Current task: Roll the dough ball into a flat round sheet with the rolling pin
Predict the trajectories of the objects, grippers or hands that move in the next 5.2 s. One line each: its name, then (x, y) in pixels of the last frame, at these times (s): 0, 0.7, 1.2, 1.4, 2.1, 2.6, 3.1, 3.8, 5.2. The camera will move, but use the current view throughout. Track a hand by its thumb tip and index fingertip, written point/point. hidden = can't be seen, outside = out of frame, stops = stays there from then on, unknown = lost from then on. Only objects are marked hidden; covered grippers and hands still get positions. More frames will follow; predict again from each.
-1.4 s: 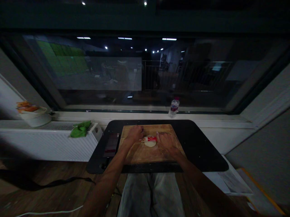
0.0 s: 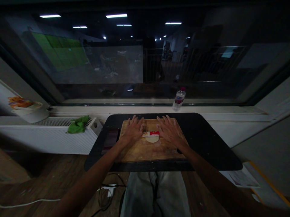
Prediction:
left hand: (142, 124)/(142, 118) (142, 122)/(142, 117) (143, 129)/(143, 123) (142, 131)/(143, 125) (142, 127)/(141, 124) (141, 119)/(140, 119) (141, 118)/(140, 118) (141, 122)/(140, 120) (141, 127)/(140, 126)
right hand: (158, 125)/(158, 117) (157, 123)/(157, 115) (159, 130)/(158, 121) (160, 132)/(160, 124) (158, 126)/(159, 118) (155, 118)/(158, 114) (155, 118)/(158, 115) (157, 123)/(157, 117) (159, 128)/(159, 121)

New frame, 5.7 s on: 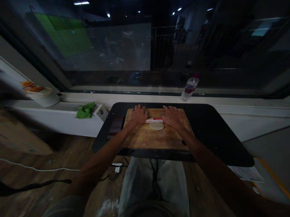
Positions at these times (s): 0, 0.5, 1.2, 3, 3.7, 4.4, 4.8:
red and white labeled rolling pin: (154, 121) (155, 120) (158, 122) (156, 124) (157, 127) (157, 129) (157, 123)
left hand: (145, 110)/(145, 110) (147, 111)/(146, 110) (150, 112)/(148, 112) (150, 115)/(149, 114) (148, 122)/(147, 117) (148, 124)/(147, 119) (145, 113)/(147, 109)
right hand: (162, 112)/(164, 106) (163, 113)/(164, 107) (165, 116)/(165, 110) (163, 120)/(164, 112) (165, 123)/(165, 119) (165, 124)/(165, 117) (165, 128)/(163, 121)

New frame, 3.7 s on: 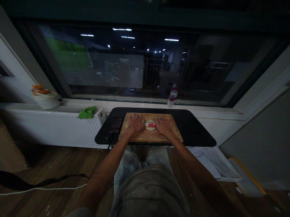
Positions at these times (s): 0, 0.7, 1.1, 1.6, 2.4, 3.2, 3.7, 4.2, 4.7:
red and white labeled rolling pin: (150, 125) (150, 125) (151, 121) (153, 112) (151, 123) (152, 123) (152, 124) (152, 127) (152, 128)
left hand: (143, 120)/(142, 117) (144, 121)/(142, 119) (141, 112)/(142, 110) (149, 122)/(147, 124) unknown
right hand: (157, 120)/(156, 119) (156, 120)/(156, 117) (156, 124)/(155, 120) (159, 118)/(159, 115) (156, 121)/(154, 121) (156, 119)/(157, 112) (159, 120)/(159, 121) stops

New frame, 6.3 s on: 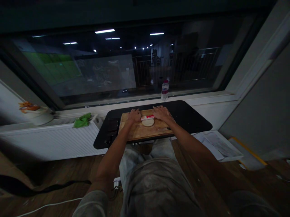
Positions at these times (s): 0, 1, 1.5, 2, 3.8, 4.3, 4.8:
right hand: (153, 110)/(153, 108) (156, 114)/(153, 112) (156, 114)/(155, 112) (157, 115)/(158, 117) (158, 114)/(158, 114) (155, 111)/(155, 112) unknown

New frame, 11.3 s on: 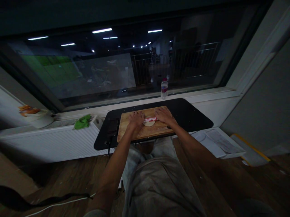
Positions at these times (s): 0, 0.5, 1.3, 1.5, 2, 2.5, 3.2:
red and white labeled rolling pin: (150, 119) (151, 121) (154, 104) (152, 106) (149, 110) (147, 117) (147, 118)
left hand: (143, 116)/(142, 114) (144, 117)/(143, 116) (151, 127)/(154, 118) (152, 126)/(156, 120) (149, 126)/(144, 122) (138, 113)/(138, 112) (138, 115)/(138, 112)
right hand: (156, 113)/(155, 112) (156, 116)/(157, 115) (163, 111)/(161, 108) (161, 112)/(159, 108) (157, 114)/(155, 111) (152, 117)/(149, 115) (152, 111)/(149, 108)

